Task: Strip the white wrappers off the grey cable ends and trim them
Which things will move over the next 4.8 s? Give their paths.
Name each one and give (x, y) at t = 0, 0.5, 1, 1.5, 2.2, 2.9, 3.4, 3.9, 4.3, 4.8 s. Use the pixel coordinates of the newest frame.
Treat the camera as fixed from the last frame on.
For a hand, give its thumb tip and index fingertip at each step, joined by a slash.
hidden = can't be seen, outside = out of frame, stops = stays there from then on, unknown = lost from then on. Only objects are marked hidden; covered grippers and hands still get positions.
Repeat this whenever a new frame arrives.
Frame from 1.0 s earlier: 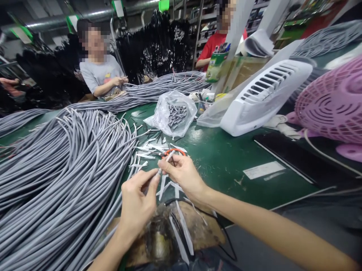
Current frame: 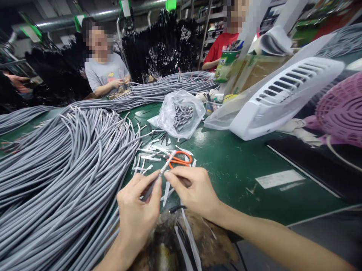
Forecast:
grey cable: (156, 179) (151, 174) (155, 177) (152, 172) (154, 176) (158, 176) (143, 171) (153, 175) (149, 174) (140, 170)
white cable wrapper: (168, 162) (159, 158) (165, 162) (161, 161) (165, 162) (170, 165) (151, 159) (165, 164) (158, 161) (147, 154)
left hand: (159, 181)/(163, 172) (156, 174)/(154, 172) (159, 179)/(158, 174) (153, 173)/(155, 173) (157, 177)/(158, 176) (159, 180)/(161, 177) (148, 167)/(148, 172) (158, 175)/(152, 185) (156, 172)/(151, 174) (146, 171)/(144, 173)
right hand: (166, 173)/(165, 183) (171, 170)/(169, 177) (165, 171)/(168, 186) (160, 196)/(160, 203) (169, 169)/(170, 176) (166, 172)/(165, 182) (162, 181)/(162, 187) (162, 176)/(160, 182) (154, 177)/(159, 177) (173, 152)/(173, 158)

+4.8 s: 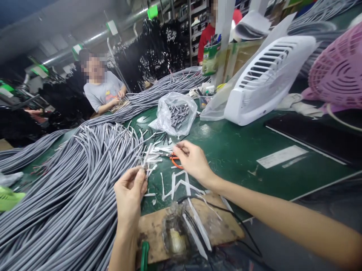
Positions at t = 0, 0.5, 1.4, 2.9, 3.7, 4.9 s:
grey cable: (143, 169) (152, 174) (153, 171) (153, 174) (153, 176) (150, 174)
white cable wrapper: (147, 156) (160, 160) (162, 161) (162, 161) (163, 164) (156, 162)
left hand: (147, 169)/(148, 172) (157, 175)/(154, 174) (154, 173)/(156, 174) (154, 175)/(156, 172) (155, 176)/(158, 175) (155, 175)/(152, 172)
right hand: (170, 150)/(171, 156) (163, 170)/(164, 172) (163, 183)/(163, 187) (163, 167)/(165, 170) (162, 170)/(162, 175) (161, 173)/(157, 166)

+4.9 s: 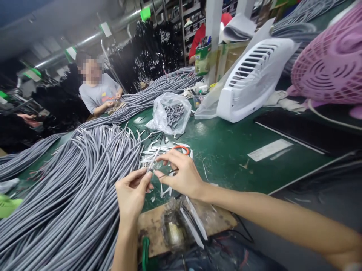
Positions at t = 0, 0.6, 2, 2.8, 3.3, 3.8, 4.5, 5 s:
grey cable: (148, 172) (143, 168) (127, 168) (143, 172) (148, 170) (141, 164) (144, 175) (141, 179)
thin dark metal pick: (169, 174) hidden (174, 217) hidden hidden hidden hidden hidden
white cable wrapper: (153, 160) (149, 156) hidden (150, 159) (153, 158) (143, 155) (144, 158) (144, 158)
left hand: (152, 172)/(150, 169) (147, 169)/(144, 166) (132, 166)/(138, 170) (144, 173)/(145, 170) (150, 172)/(151, 169) (140, 166)/(144, 164) (139, 164)/(142, 172) (134, 164)/(138, 172)
right hand: (158, 170)/(155, 164) (155, 175)/(166, 177) (143, 224)/(153, 217) (151, 164)/(152, 167) (147, 159)/(156, 170) (166, 133)/(174, 139) (146, 166)/(147, 168) (143, 168)/(147, 168)

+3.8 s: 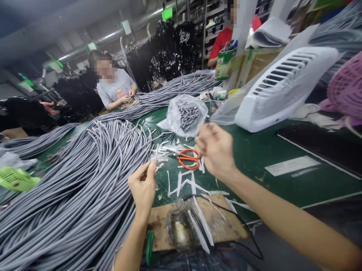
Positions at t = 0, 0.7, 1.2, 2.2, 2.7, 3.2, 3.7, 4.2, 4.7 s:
grey cable: (154, 161) (157, 172) (154, 175) (157, 167) (158, 168) (156, 171) (150, 178) (155, 170) (150, 171)
thin dark metal pick: hidden hidden hidden hidden (177, 169) (173, 179) (176, 189) (174, 165) (177, 163)
white cable wrapper: (157, 152) (158, 155) (158, 155) (161, 153) (163, 155) (156, 154) (161, 168) (161, 158) (159, 161)
left hand: (154, 162)/(156, 162) (153, 160)/(154, 169) (149, 160)/(151, 168) (158, 168)/(159, 168) (162, 170)/(158, 160) (155, 162)/(157, 173) (132, 155)/(136, 169) (157, 172)/(155, 170) (155, 173)/(149, 160)
right hand: (186, 133)/(191, 141) (160, 164)/(160, 166) (158, 165)/(161, 165) (174, 148)/(177, 151) (163, 161)/(167, 170) (161, 169)/(157, 169) (159, 178)/(158, 187) (173, 155)/(173, 163) (166, 168)/(159, 164)

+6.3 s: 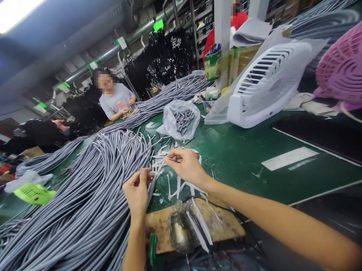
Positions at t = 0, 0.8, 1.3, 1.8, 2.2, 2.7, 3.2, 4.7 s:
grey cable: (153, 172) (156, 168) (157, 163) (158, 169) (158, 171) (158, 176) (150, 173) (155, 169)
thin dark metal pick: (175, 158) (174, 161) (177, 157) (176, 159) (177, 161) (171, 181) (169, 170) hidden
white cable wrapper: (161, 163) (161, 160) (161, 155) (164, 161) (164, 162) (160, 161) (156, 161) (161, 163)
left hand: (145, 168)/(150, 170) (162, 171)/(159, 164) (158, 161)/(160, 166) (156, 167)/(153, 165) (164, 180)/(156, 164) (168, 180)/(158, 159) (154, 174)/(148, 157) (155, 170)/(157, 165)
right hand: (164, 159)/(167, 164) (161, 159)/(161, 169) (162, 156)/(159, 157) (164, 157)/(166, 164) (166, 155)/(165, 160) (161, 174)/(158, 176) (165, 173)/(165, 178) (162, 162)/(163, 166)

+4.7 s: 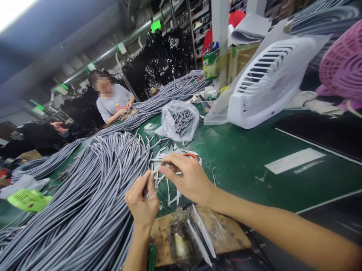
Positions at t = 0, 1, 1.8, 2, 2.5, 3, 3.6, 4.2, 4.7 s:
grey cable: (152, 175) (154, 175) (164, 180) (157, 176) (152, 174) (120, 171) (155, 176) (151, 177) (143, 173)
orange-handled scissors: (188, 156) (188, 156) (188, 156) (188, 156) (188, 156) (188, 156) (188, 156) (188, 156) (179, 164)
thin dark metal pick: hidden hidden (176, 162) (173, 163) (172, 178) (172, 184) (165, 176) hidden hidden
white cable wrapper: (158, 169) (160, 170) (168, 173) (163, 174) (159, 180) hidden hidden hidden hidden
left hand: (152, 176)/(155, 170) (154, 177)/(153, 171) (164, 183)/(168, 179) (157, 177)/(161, 176) (154, 171)/(155, 187) (127, 168)/(130, 176) (159, 181)/(159, 185) (150, 176)/(151, 173) (144, 176)/(144, 172)
right hand: (159, 168)/(161, 172) (162, 171)/(167, 180) (166, 170)/(168, 176) (162, 173)/(165, 179) (163, 177)/(168, 185) (160, 187)/(164, 193) (160, 176)/(163, 184) (153, 189)/(165, 197) (186, 164)/(183, 166)

